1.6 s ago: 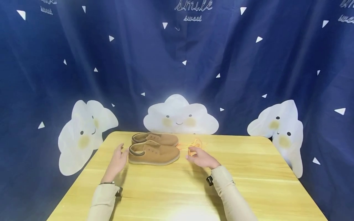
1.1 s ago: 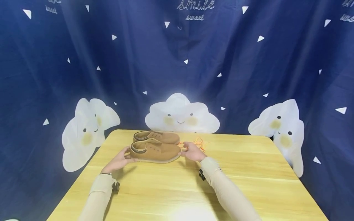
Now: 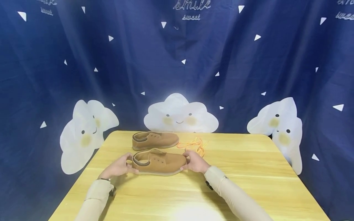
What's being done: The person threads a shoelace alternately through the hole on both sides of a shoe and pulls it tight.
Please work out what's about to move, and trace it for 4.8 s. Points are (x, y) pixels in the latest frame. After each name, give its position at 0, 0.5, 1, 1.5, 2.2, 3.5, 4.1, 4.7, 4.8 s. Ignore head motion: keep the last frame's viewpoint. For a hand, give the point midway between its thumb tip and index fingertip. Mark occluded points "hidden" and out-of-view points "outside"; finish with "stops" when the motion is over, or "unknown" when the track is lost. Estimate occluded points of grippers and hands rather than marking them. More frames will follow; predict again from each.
tan leather shoe: (159, 163) (170, 173) (181, 180) (186, 180) stops
orange shoelace: (198, 148) (198, 148) (198, 148) (198, 148) (198, 148) (196, 151) (198, 143) (196, 137) (196, 138)
left hand: (136, 166) (146, 175) (156, 179) (163, 184) (162, 183) (162, 184) (161, 184) (163, 155) (167, 150)
right hand: (180, 164) (192, 176) (205, 181) (210, 181) (215, 169) (202, 152) (198, 129) (194, 120) (193, 121)

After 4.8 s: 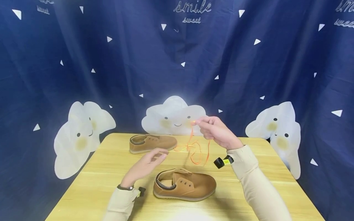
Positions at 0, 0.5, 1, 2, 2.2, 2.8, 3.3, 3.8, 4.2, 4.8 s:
orange shoelace: (197, 142) (190, 156) (194, 162) (200, 180) (198, 193) (198, 195) (197, 198) (200, 202) (199, 209) (201, 212)
left hand: (166, 154) (185, 162) (176, 166) (172, 169) (184, 179) (186, 184) (181, 187) (178, 186) (182, 189) (184, 182)
right hand: (193, 125) (189, 156) (203, 166) (216, 181) (199, 179) (194, 193) (191, 196) (194, 204) (187, 197) (188, 193)

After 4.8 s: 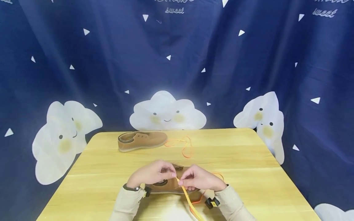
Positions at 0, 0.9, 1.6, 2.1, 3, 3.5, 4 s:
orange shoelace: (192, 206) (192, 207) (187, 205) (187, 205) (186, 204) (184, 202) (183, 200)
left hand: (175, 178) (178, 176) (179, 177) (180, 176) (181, 172) (181, 164) (178, 167)
right hand: (179, 188) (182, 190) (178, 187) (181, 188) (183, 178) (183, 180) (181, 171)

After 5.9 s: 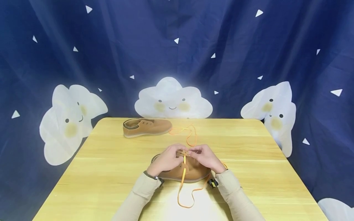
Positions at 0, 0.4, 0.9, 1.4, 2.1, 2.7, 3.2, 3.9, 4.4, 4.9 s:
orange shoelace: (187, 188) (187, 187) (186, 186) (186, 181) (187, 173) stops
left hand: (184, 155) (185, 154) (180, 161) (180, 161) (180, 161) (180, 159) (179, 155) (178, 168) stops
right hand: (186, 153) (184, 153) (186, 147) (187, 143) (194, 139) (202, 136) (202, 139) (191, 156) (185, 168) (186, 170)

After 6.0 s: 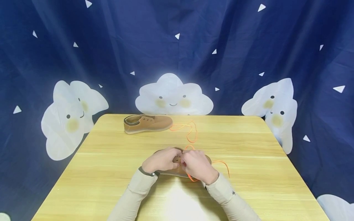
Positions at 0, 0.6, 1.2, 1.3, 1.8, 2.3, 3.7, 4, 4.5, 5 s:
orange shoelace: (189, 169) (188, 166) (188, 166) (188, 166) (188, 166) (187, 166) (183, 160) (183, 159) (184, 162) (185, 162)
left hand: (178, 164) (180, 166) (182, 160) (182, 159) (179, 157) (176, 152) (151, 138) (155, 146) (160, 140) (166, 141)
right hand: (186, 167) (188, 155) (197, 169) (197, 168) (195, 165) (195, 165) (196, 164) (197, 165) (193, 179) (192, 187)

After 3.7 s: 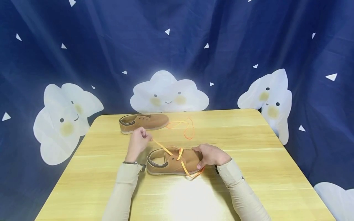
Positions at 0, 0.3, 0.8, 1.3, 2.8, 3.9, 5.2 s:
orange shoelace: (180, 157) (180, 157) (181, 159) (182, 160) (187, 150) (184, 150) (189, 153)
left hand: (146, 138) (151, 145) (156, 139) (161, 139) (186, 161) (188, 149) (174, 141)
right hand: (193, 161) (194, 162) (190, 176) (189, 184) (189, 136) (187, 139) (186, 134)

